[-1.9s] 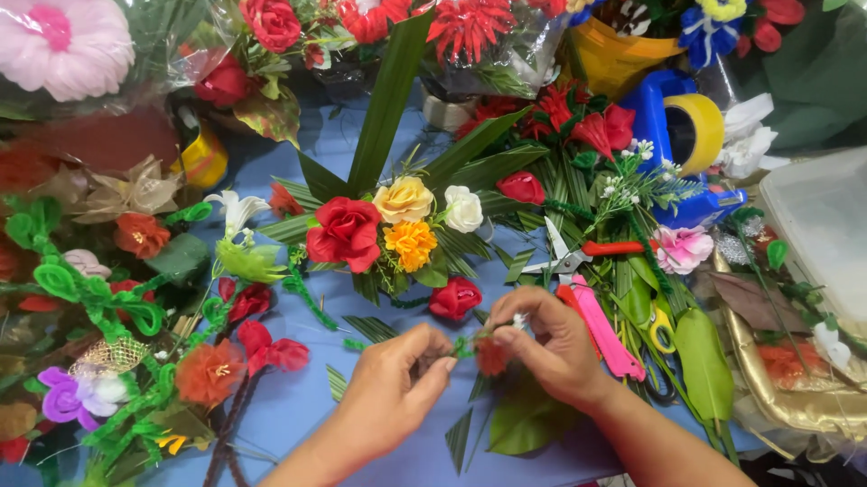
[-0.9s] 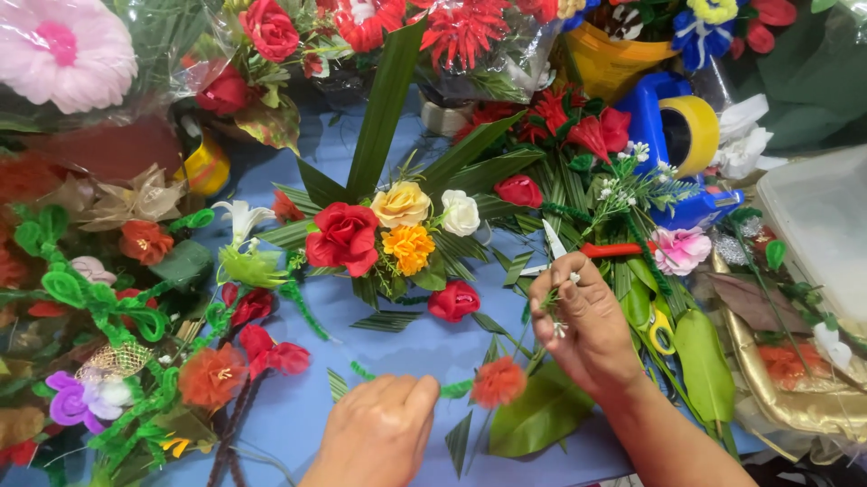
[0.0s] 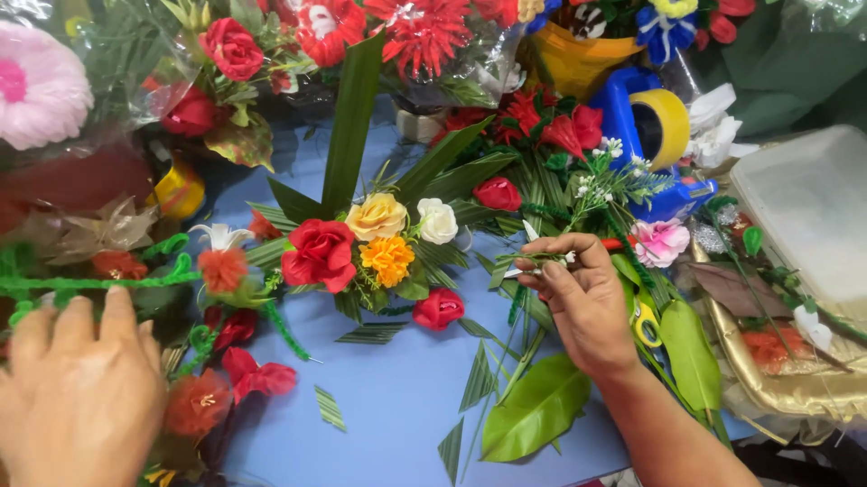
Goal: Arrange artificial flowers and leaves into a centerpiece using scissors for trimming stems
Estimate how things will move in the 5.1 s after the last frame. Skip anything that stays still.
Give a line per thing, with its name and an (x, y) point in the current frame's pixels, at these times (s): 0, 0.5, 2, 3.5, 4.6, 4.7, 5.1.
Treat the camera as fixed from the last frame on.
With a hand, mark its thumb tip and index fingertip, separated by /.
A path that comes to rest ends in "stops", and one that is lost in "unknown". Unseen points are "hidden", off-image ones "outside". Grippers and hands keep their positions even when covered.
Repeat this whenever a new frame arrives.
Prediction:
small sprig of tiny white flowers: (542, 262) (522, 300) (420, 380) (323, 317) (327, 304) (331, 303) (338, 307)
left hand: (145, 330)/(114, 289) (445, 351)/(449, 320) (430, 390)/(420, 357) (315, 308)/(317, 300) (325, 289)/(324, 286) stops
right hand: (549, 267)/(552, 253) (514, 306)/(530, 295) (451, 386)/(435, 371) (488, 267)/(480, 239) (455, 236)/(462, 201) (455, 236)/(460, 200) (469, 245)/(466, 203)

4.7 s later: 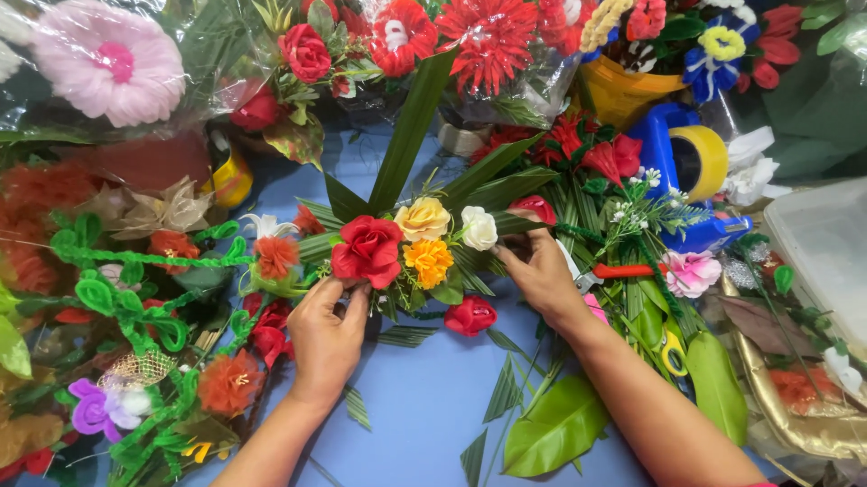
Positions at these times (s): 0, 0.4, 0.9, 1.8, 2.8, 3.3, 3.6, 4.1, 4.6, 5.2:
small sprig of tiny white flowers: (368, 302) (374, 307) (375, 312) (372, 308) (370, 313) (371, 312) (369, 311) (378, 319) stops
rose and palm leaf centerpiece: (417, 246) (420, 250) (422, 254) (421, 255) (420, 257) (421, 255) (419, 254) (429, 259) stops
left hand: (364, 288)/(364, 286) (362, 291)/(361, 290) (362, 296)/(361, 304) (362, 289)/(355, 286) (356, 294)/(349, 298) (359, 292)/(351, 297) (364, 292)/(362, 296) (370, 300)/(369, 300) (365, 293)/(364, 301) (375, 301)/(376, 307)
right hand: (491, 248)/(498, 215) (503, 259)/(503, 218) (497, 258)/(505, 232) (488, 259)/(498, 225) (487, 262)/(497, 226) (486, 261)/(498, 226) (496, 262)/(501, 227) (503, 258)/(503, 224) stops

